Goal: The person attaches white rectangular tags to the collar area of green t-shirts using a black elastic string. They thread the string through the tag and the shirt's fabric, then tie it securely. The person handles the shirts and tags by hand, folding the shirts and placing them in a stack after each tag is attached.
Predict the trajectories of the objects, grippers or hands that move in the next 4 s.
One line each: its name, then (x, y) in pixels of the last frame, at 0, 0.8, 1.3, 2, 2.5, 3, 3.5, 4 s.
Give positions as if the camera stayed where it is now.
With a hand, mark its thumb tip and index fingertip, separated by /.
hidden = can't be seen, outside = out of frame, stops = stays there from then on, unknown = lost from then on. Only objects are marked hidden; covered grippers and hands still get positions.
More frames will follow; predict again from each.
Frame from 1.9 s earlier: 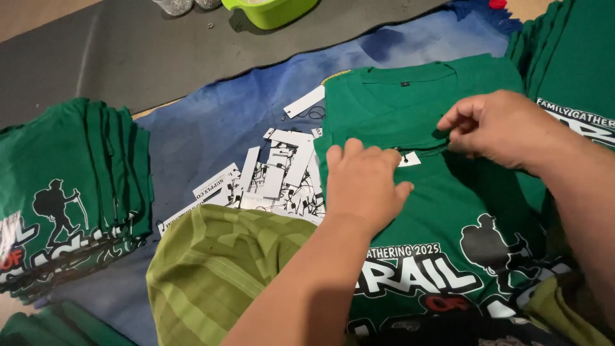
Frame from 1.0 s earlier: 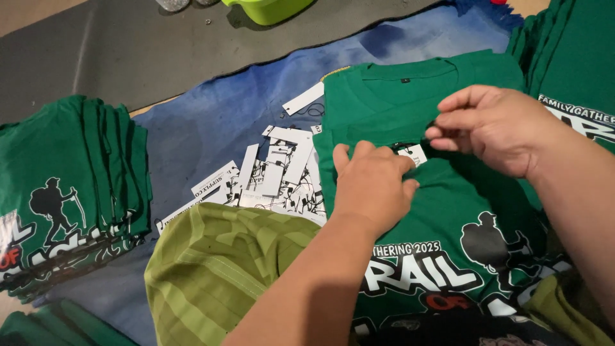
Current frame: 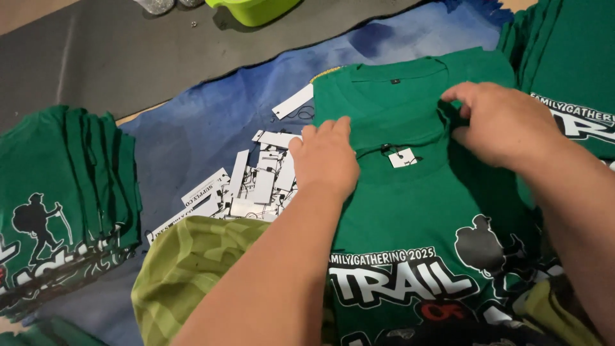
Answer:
green printed t-shirt: (418, 235) (417, 231) (419, 216) (509, 164) outside outside outside outside
white tag with black string: (402, 158) (403, 161) (397, 153) (500, 83) outside outside outside outside
left hand: (341, 151)/(343, 125) (347, 151)/(335, 140) (315, 138)/(321, 136) (435, 123)/(433, 113) (566, 39)/(563, 23) (535, 96)/(522, 79) (542, 123)/(526, 91) (480, 175)/(456, 135)
right hand: (465, 137)/(451, 101) (452, 127)/(475, 105) (474, 111)/(470, 100) (573, 117)/(559, 102) outside outside outside (529, 130)/(569, 99)

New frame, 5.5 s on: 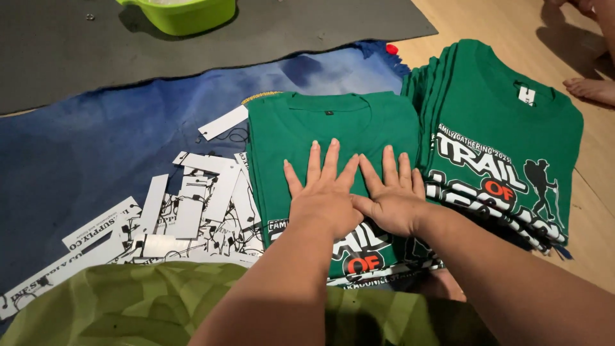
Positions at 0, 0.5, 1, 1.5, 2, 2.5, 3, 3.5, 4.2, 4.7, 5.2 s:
stack of green printed t-shirts: (336, 183) (336, 183) (336, 183) (336, 183) (336, 183) (336, 183) (336, 183) (336, 183) (355, 187) (357, 205) (348, 206)
left hand: (348, 204)/(351, 157) (347, 204)/(351, 157) (357, 210)/(342, 167) (351, 279)/(353, 193) (332, 273)/(345, 194) (332, 261)/(341, 192) (324, 250)/(336, 196) (321, 261)/(336, 199) (323, 227)/(333, 205) (327, 296)/(330, 265) (340, 195)/(335, 167)
right hand: (350, 195)/(365, 159) (348, 194)/(364, 158) (351, 207)/(359, 169) (347, 261)/(355, 190) (358, 280)/(348, 192) (357, 265)/(346, 202) (359, 254)/(350, 203) (362, 272)/(348, 203) (372, 248)/(358, 201) (390, 288)/(372, 255) (356, 219)/(354, 201)

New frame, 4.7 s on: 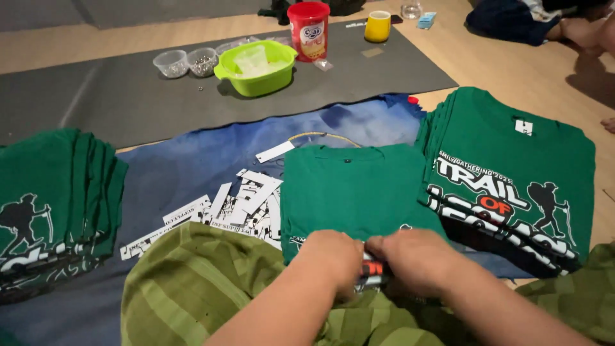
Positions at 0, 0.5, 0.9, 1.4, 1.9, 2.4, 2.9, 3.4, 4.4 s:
pile of white tags: (235, 210) (235, 210) (235, 210) (233, 203) (230, 205) (225, 202) (228, 199) (254, 188) (254, 188)
left hand: (339, 288)/(345, 265) (355, 207)/(353, 187) (346, 194)/(330, 172) (273, 186)/(254, 199) (235, 210)/(212, 212) (266, 191)/(226, 182) (239, 211)/(213, 217) (280, 177)/(250, 156) (385, 213)/(369, 192)
right hand: (399, 289)/(383, 260) (367, 226)/(369, 215) (353, 213)/(354, 181) (348, 215)/(350, 183) (347, 213)/(348, 182) (346, 215)/(348, 183) (347, 213)/(349, 182) (348, 215)/(350, 183) (384, 201)/(381, 189)

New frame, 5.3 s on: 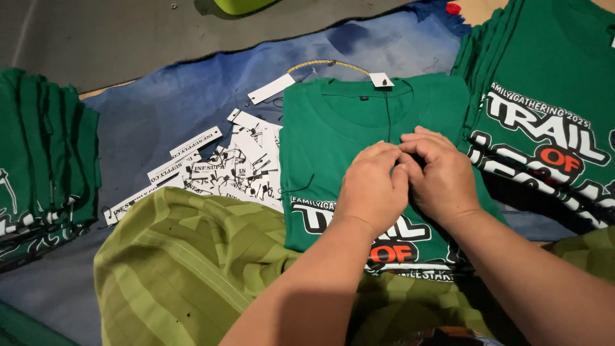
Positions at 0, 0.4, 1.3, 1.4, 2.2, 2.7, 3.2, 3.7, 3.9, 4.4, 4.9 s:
stack of green printed t-shirts: (380, 173) (380, 173) (380, 173) (380, 173) (381, 159) stops
white tag with black string: (381, 81) (383, 82) (396, 129) (424, 195) (426, 163) (424, 166) (423, 166) (420, 163) stops
left hand: (404, 167)/(400, 152) (397, 163)/(394, 151) (409, 173)/(406, 166) (412, 171)/(406, 170) (360, 103)/(360, 105) (359, 95)/(358, 98) (357, 93)/(357, 100) stops
right hand: (402, 156)/(401, 151) (408, 157)/(408, 163) (410, 130)/(404, 132) (417, 116)/(409, 117) (385, 95)/(381, 80) (384, 92)/(384, 94) (386, 88)/(387, 94) (386, 84)/(387, 90) (384, 86)/(384, 90) (383, 88)/(384, 92) (381, 94)/(383, 94)

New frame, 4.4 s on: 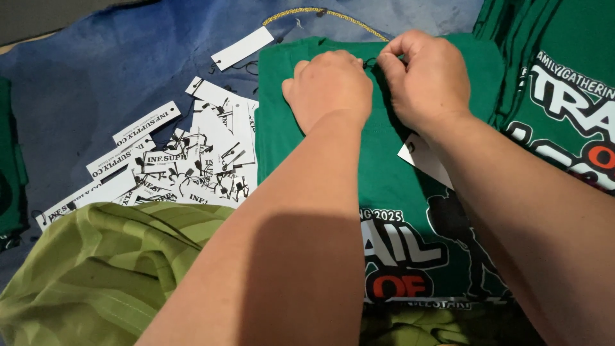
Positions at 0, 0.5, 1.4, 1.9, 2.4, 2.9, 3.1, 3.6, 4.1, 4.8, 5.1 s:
white tag with black string: (430, 161) (428, 161) (425, 160) (419, 157) (424, 158) (423, 157) (422, 159) (421, 154) (419, 152) (427, 161) (425, 158)
left hand: (354, 64)/(351, 74) (355, 61)/(353, 74) (353, 64)/(351, 74) (349, 68)/(347, 61) (350, 73)/(353, 69) (350, 71)/(349, 67) (349, 72)/(353, 76) (350, 73)/(355, 70) (348, 63)/(343, 58) (345, 76)/(353, 72) (347, 68)/(352, 71)
right hand: (389, 61)/(389, 67) (386, 69)/(387, 69) (382, 72)/(377, 54) (374, 68)/(373, 64) (377, 71)/(378, 69) (373, 69)/(371, 69) (374, 70)/(371, 70) (372, 64)/(372, 63) (369, 61)/(366, 55) (377, 61)/(374, 70) (373, 65)/(371, 68)

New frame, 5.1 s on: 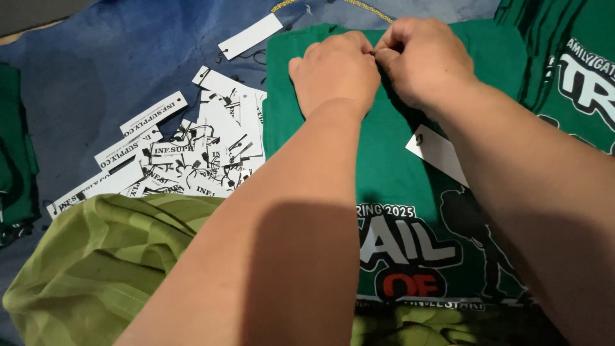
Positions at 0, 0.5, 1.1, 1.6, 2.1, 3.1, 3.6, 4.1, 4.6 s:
white tag with black string: (440, 156) (438, 154) (436, 152) (431, 160) (422, 143) (415, 134) (417, 127) (401, 119) (401, 122)
left hand: (361, 60)/(366, 63) (363, 50)/(361, 60) (350, 38)/(357, 49) (340, 34)/(353, 38) (341, 64)/(352, 62) (395, 150)/(386, 167) (408, 154)/(390, 175) (409, 166)/(404, 174) (424, 190)/(410, 198)
right hand: (389, 57)/(386, 60) (389, 51)/(387, 55) (381, 57)/(382, 55) (378, 60)/(381, 63) (381, 74)/(378, 66) (411, 160)/(436, 142) (431, 146)/(446, 123) (414, 154)/(412, 161) (405, 145)/(409, 154)

